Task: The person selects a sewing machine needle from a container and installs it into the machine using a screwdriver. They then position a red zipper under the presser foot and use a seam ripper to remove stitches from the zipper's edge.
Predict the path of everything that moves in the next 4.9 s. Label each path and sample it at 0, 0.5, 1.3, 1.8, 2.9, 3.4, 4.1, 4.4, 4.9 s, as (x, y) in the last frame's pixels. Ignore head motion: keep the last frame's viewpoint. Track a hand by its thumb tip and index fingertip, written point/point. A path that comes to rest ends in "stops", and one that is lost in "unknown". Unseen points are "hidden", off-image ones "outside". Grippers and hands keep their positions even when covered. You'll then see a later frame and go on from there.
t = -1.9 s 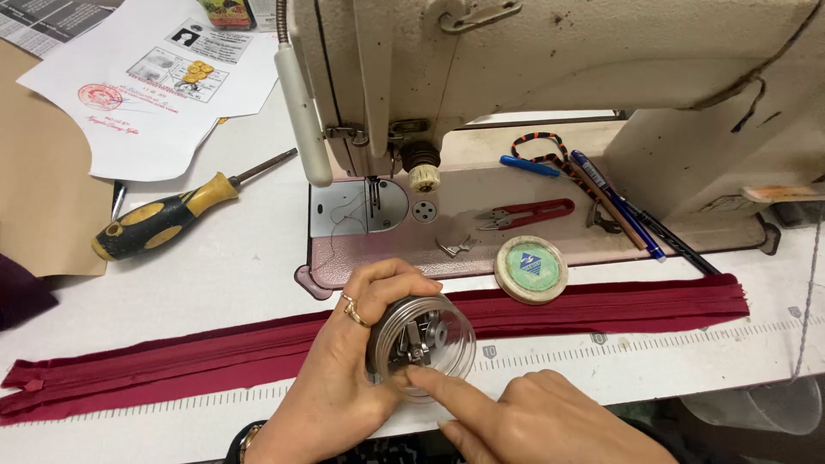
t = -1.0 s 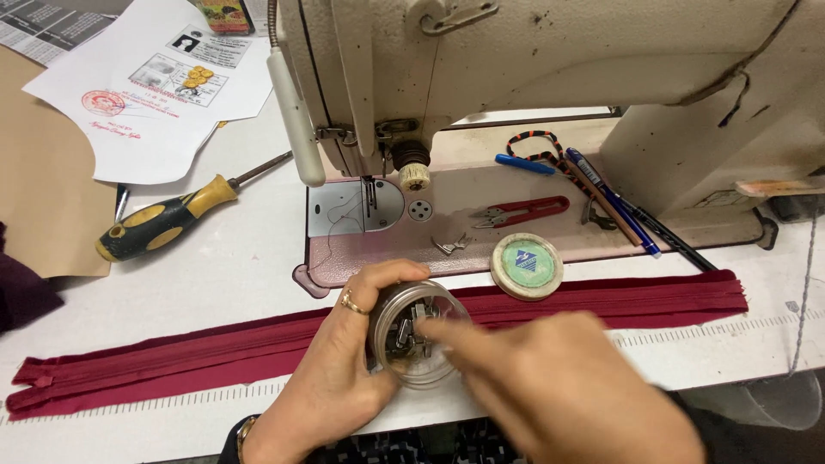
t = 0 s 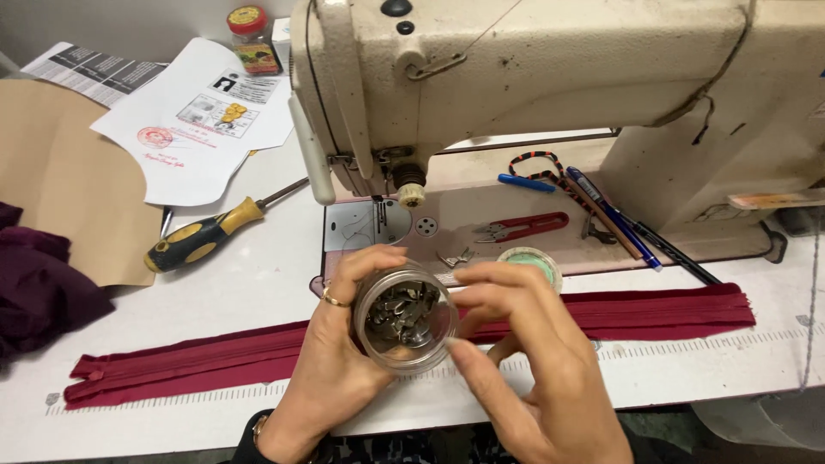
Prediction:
clear plastic jar of metal parts: (404, 317) (410, 335) (388, 333) (398, 335) (396, 347) (390, 349) (390, 359) (388, 381) (364, 393)
left hand: (429, 342)/(402, 264) (401, 358)/(419, 283) (412, 346)/(395, 278) (416, 364)/(403, 280) (343, 375)/(397, 268) (374, 250)/(411, 292) (384, 275)/(416, 311) (385, 268)/(419, 303) (396, 264)/(432, 303)
right hand: (456, 347)/(452, 306) (418, 346)/(406, 321) (422, 379)/(406, 357) (417, 380)/(403, 349) (416, 376)/(433, 371) (370, 396)/(366, 373) (393, 351)/(387, 347) (387, 372)/(383, 356) (378, 375)/(397, 386)

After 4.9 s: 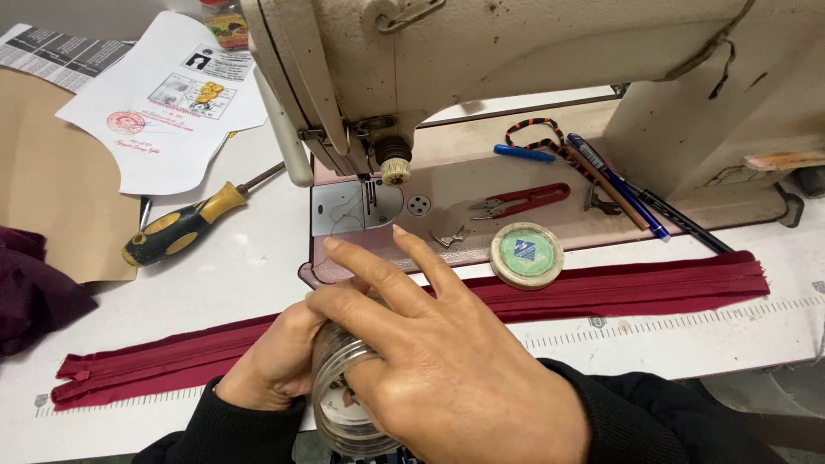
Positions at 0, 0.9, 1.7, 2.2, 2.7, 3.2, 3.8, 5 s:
clear plastic jar of metal parts: (353, 389) (310, 345) (339, 331) (338, 394) (293, 422) outside (306, 461) (208, 453)
cream jar lid with green label: (526, 254) hidden (457, 285) (329, 428) outside hidden hidden (273, 405)
left hand: (382, 251)/(422, 291) (302, 257)/(352, 282) (332, 264)/(394, 283) (370, 277)/(417, 358) (351, 316)/(371, 326) (323, 320)/(339, 346) (354, 331)/(374, 350) (410, 431)/(317, 376)
right hand: (361, 376)/(383, 385) (452, 251)/(450, 254) (471, 317)/(446, 221) outside/(347, 344) outside/(331, 335) (345, 460)/(358, 364) (323, 395)/(331, 373) (360, 384)/(344, 294)

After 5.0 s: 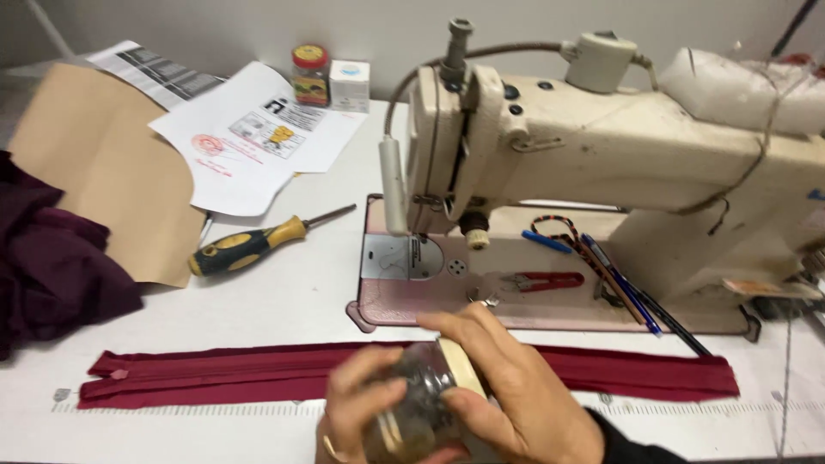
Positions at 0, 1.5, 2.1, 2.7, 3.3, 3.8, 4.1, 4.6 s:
clear plastic jar of metal parts: (415, 402) (403, 86) (400, 99) stops
cream jar lid with green label: (464, 374) (407, 69) (402, 75) stops
narrow metal presser foot: (474, 296) (474, 296) (478, 300) (549, 311) (483, 351) (458, 352) (434, 357) (440, 359)
left hand: (467, 450)/(394, 387) (383, 136)/(375, 118) (441, 344)/(444, 322) (517, 316)/(513, 300) (477, 350)/(479, 344) (472, 362)/(457, 345) (445, 372)/(418, 352) (428, 366)/(433, 353)
right hand: (450, 394)/(420, 322) (519, 344)/(507, 330) (498, 310)/(498, 299) (542, 332)/(549, 327) (484, 333)/(467, 327) (468, 336)/(449, 333) (440, 361)/(423, 341) (452, 346)/(426, 346)

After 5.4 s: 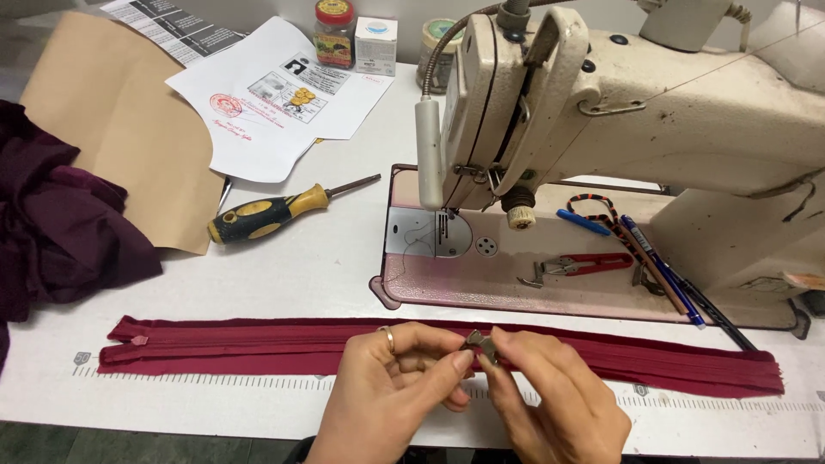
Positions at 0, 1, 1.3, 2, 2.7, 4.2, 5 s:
narrow metal presser foot: (481, 344) (472, 334) (475, 330) (439, 355) (288, 260) (508, 254) (473, 224)
yellow and black screwdriver: (291, 206) (291, 206) (291, 206) (291, 206) (291, 206) (359, 247) (347, 200)
left hand: (468, 357)/(466, 353) (446, 341)/(441, 346) (444, 345)/(439, 351) (434, 360)/(444, 323) (294, 277)/(291, 258) (367, 289)/(348, 236) (329, 214)/(330, 198)
right hand: (484, 355)/(499, 335) (475, 356)/(496, 350) (478, 351)/(501, 348) (437, 368)/(447, 348) (382, 288)/(352, 269) (498, 268)/(491, 252) (477, 233)/(491, 204)

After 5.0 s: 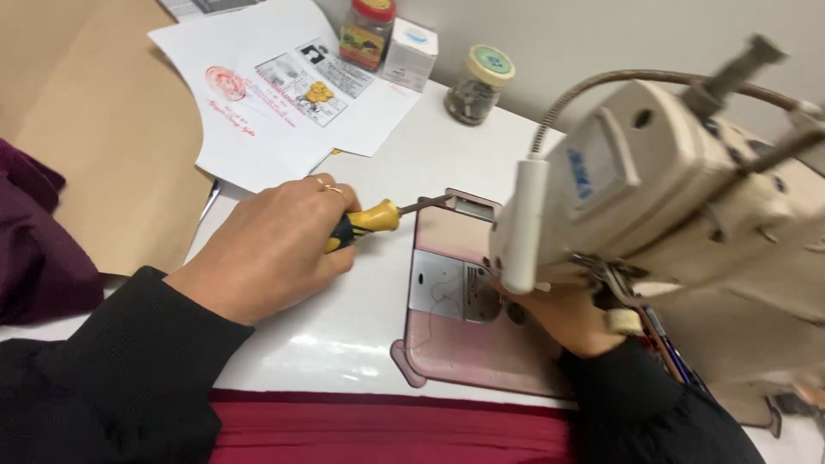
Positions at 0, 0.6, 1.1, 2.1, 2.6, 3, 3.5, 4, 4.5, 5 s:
yellow and black screwdriver: (355, 224) (368, 229) (370, 235) (378, 247) (388, 233) (375, 232) stops
left hand: (346, 248)/(347, 226) (360, 249)/(345, 227) (358, 252)/(348, 230) (368, 262)/(371, 248) (377, 247)/(374, 244) (363, 248)/(362, 245) (369, 250)/(366, 245) (369, 249)/(368, 241) (368, 252)/(363, 240) (361, 260)/(359, 235)
right hand: (493, 286)/(508, 253) (479, 270)/(474, 258) (483, 265)/(485, 254) (489, 266)/(492, 252) (490, 268)/(517, 246) (493, 270)/(498, 255) (493, 273)/(497, 255) (494, 273)/(500, 255) (493, 270)/(500, 257) (490, 276)/(492, 259)

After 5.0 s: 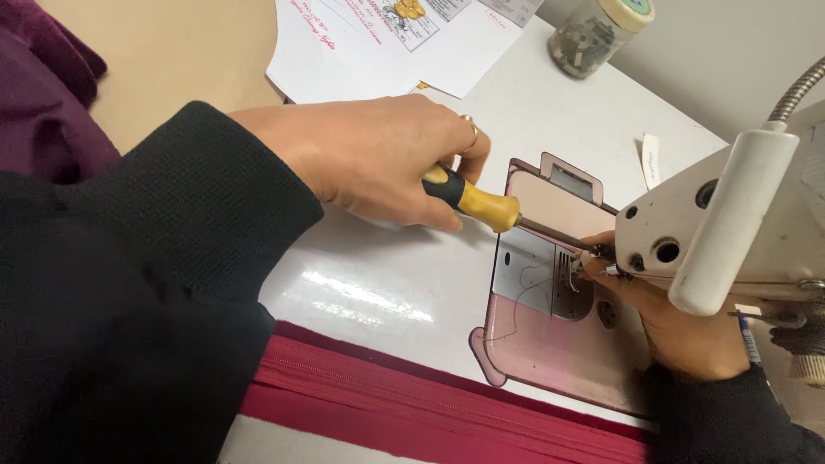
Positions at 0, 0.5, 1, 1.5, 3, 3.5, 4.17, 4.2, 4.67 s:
yellow and black screwdriver: (469, 200) (470, 206) (479, 193) (481, 194) (490, 196) (488, 196) (483, 190) stops
left hand: (457, 227)/(454, 196) (452, 226)/(430, 198) (456, 242)/(447, 168) (449, 237)/(449, 161) (445, 219)/(472, 148) (433, 205)/(465, 155) (455, 226)/(467, 153) (452, 214)/(459, 153) (442, 217)/(462, 155)

